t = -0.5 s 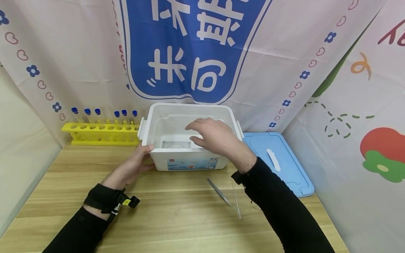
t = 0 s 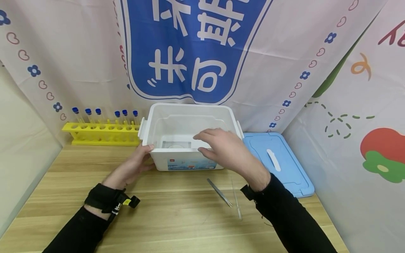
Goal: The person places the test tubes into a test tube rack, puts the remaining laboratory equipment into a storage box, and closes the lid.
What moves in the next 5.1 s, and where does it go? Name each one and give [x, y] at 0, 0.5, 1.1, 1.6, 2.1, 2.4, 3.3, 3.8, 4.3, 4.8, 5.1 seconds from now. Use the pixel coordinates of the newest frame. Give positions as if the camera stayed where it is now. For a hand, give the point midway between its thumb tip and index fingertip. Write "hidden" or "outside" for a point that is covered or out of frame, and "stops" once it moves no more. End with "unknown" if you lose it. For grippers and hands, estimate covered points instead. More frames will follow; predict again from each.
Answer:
metal tweezers: [219, 192] [219, 192] [219, 192] [219, 192] [215, 188] [215, 188] [214, 189] [211, 182] [209, 169] [211, 158] [213, 149]
right hand: [191, 145] [197, 159] [200, 174] [203, 181] [204, 186] [205, 187] [209, 189] [209, 181] [207, 169] [208, 158] [210, 149]

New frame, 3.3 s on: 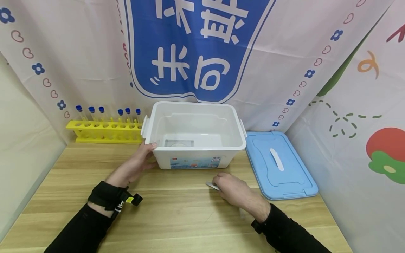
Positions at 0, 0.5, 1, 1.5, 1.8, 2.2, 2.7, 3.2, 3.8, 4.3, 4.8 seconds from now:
metal tweezers: [216, 188] [214, 181] [212, 168] [214, 157] [216, 148] [215, 139] [207, 132] [203, 125] [198, 120] [193, 127] [192, 128]
right hand: [212, 188] [211, 180] [210, 168] [211, 157] [213, 148] [211, 139] [204, 132] [200, 125] [193, 119] [191, 126] [190, 126]

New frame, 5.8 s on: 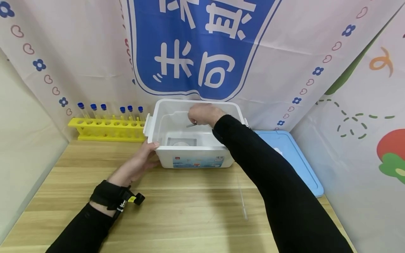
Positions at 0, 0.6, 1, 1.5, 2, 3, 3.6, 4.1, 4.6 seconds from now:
metal tweezers: [193, 125] [200, 132] [208, 139] stops
right hand: [193, 123] [197, 126] [198, 125] [196, 121] [203, 116] [225, 132] [231, 156] [233, 175] [232, 181]

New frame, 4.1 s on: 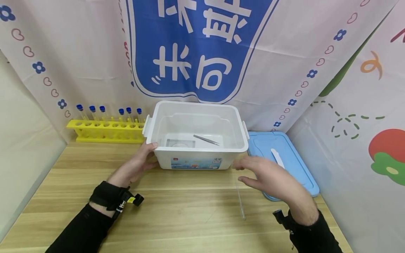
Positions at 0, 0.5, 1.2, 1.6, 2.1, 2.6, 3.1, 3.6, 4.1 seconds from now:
clear plastic pipette: [240, 202] [240, 202] [240, 202] [238, 204] [231, 202] [226, 194] [224, 177] [224, 155] [220, 134]
right hand: [230, 174] [230, 180] [229, 192] [230, 196] [226, 200] [222, 194] [221, 178] [223, 157] [217, 134]

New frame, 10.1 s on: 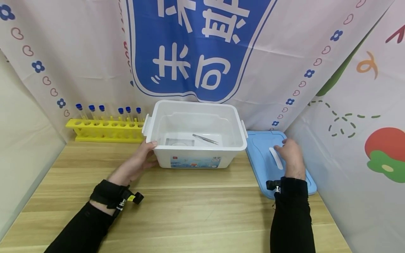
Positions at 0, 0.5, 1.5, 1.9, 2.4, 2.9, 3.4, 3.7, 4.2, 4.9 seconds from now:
blue plastic box lid: [278, 162] [278, 161] [280, 161] [281, 154] [283, 144] [282, 132] [284, 118] [280, 111] [274, 99] [265, 91]
right hand: [274, 144] [271, 154] [272, 156] [276, 150] [278, 141] [281, 130] [282, 117] [279, 111] [273, 102] [260, 95]

